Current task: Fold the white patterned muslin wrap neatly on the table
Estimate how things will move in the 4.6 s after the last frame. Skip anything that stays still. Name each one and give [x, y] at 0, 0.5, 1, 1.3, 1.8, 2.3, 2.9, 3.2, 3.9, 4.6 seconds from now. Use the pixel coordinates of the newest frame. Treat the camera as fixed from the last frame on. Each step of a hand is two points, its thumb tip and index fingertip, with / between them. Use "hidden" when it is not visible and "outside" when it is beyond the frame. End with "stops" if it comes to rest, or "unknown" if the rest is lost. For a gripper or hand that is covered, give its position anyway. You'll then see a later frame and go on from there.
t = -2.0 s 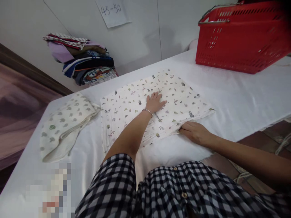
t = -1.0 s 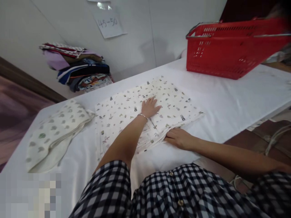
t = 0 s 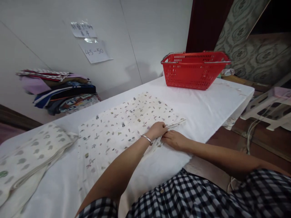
left hand: [165, 129]/[166, 130] [167, 130]/[167, 131] [171, 127]/[171, 123] [174, 126]/[174, 122] [182, 127]/[182, 122] [182, 125]/[184, 125] [185, 125]/[184, 126] [186, 125]/[185, 123] [188, 120]/[186, 123] [190, 120]/[188, 123]
right hand: [164, 142]/[161, 141] [175, 129]/[171, 129] [179, 129]/[175, 130] [180, 129]/[176, 130] [184, 130]/[180, 130] [187, 125]/[182, 126] [190, 125]/[186, 126] [193, 120]/[192, 123] [190, 122]/[194, 124] [190, 120]/[195, 123]

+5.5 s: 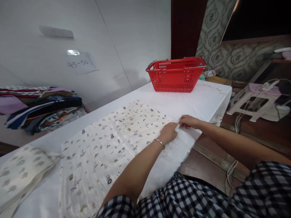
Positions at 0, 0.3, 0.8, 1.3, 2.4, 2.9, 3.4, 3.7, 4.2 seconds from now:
left hand: [176, 132]/[180, 127] [168, 137]/[174, 127] [166, 135]/[167, 134] [167, 137]/[168, 137] [168, 137]/[169, 137] [167, 138]/[168, 137] [169, 138]/[171, 137] [168, 139]/[170, 137] [168, 140]/[168, 139]
right hand: [179, 124]/[180, 123] [180, 123]/[180, 122] [181, 123]/[180, 123] [180, 124]/[180, 123] [181, 122]/[178, 121] [180, 122]/[178, 123] [181, 122]/[179, 122] [179, 123]/[179, 123] [174, 132]/[171, 132]

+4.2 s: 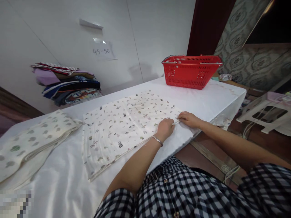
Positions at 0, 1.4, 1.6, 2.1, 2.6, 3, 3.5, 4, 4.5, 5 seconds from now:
left hand: [173, 125]/[173, 125] [168, 123]/[167, 125] [168, 123]/[166, 125] [168, 123]/[166, 125] [170, 124]/[167, 126] [170, 125]/[169, 126] [170, 127]/[170, 128] stops
right hand: [180, 120]/[176, 121] [180, 118]/[177, 118] [181, 120]/[178, 120] [180, 121]/[176, 121] [181, 120]/[177, 121] [181, 121]/[177, 120] [182, 120]/[178, 120] [186, 114]/[183, 115] [182, 114]/[187, 115] [184, 114]/[187, 113]

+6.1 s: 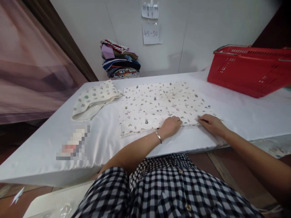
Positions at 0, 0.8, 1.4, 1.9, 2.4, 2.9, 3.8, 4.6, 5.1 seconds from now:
left hand: [180, 125]/[180, 125] [173, 124]/[175, 123] [175, 126]/[175, 126] [175, 125]/[174, 126] [172, 125]/[174, 124] [172, 126]/[171, 127] [173, 127]/[173, 127] [156, 131]/[158, 132] [156, 130]/[157, 130]
right hand: [199, 121]/[198, 122] [188, 126]/[185, 126] [184, 126]/[181, 127] [181, 126]/[177, 122] [181, 124]/[178, 125] [181, 123]/[178, 124] [179, 126]/[177, 125] [179, 126]/[177, 126] [174, 128]/[169, 125]

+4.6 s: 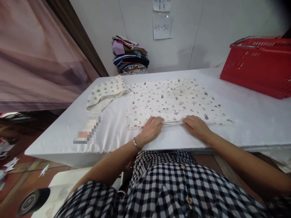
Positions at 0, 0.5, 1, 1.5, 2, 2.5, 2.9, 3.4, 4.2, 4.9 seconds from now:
left hand: [161, 126]/[162, 128] [161, 125]/[162, 125] [160, 126]/[161, 126] [156, 127]/[156, 129] [157, 128]/[157, 128] [155, 128]/[154, 130] [134, 129]/[136, 129] [128, 131]/[131, 127] [122, 126]/[122, 129] [124, 125]/[123, 131]
right hand: [184, 123]/[182, 123] [179, 124]/[174, 121] [174, 125]/[170, 123] [173, 126]/[171, 124] [161, 126]/[160, 126] [160, 127]/[157, 125] [160, 127]/[156, 126] [159, 127]/[156, 127] [158, 127]/[155, 127] [156, 127]/[153, 128]

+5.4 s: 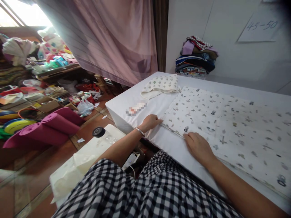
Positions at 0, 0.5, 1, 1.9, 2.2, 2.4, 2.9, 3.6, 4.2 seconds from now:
white patterned muslin wrap: [226, 122] [225, 122] [227, 123] [225, 124] [221, 121] [218, 120] [215, 122] [214, 125] [213, 126]
left hand: [162, 121]/[158, 123] [161, 121]/[158, 122] [161, 122]/[159, 123] [155, 121]/[156, 119] [163, 118]/[170, 115] [176, 126]/[181, 121] [174, 127]/[179, 121] [197, 101]/[195, 96] [190, 92]/[186, 88]
right hand: [189, 139]/[185, 137] [189, 139]/[185, 137] [189, 139]/[184, 137] [183, 139]/[178, 137] [178, 137]/[177, 136] [179, 138]/[178, 137] [279, 167]/[284, 160] [242, 126]/[246, 121] [210, 99]/[212, 96]

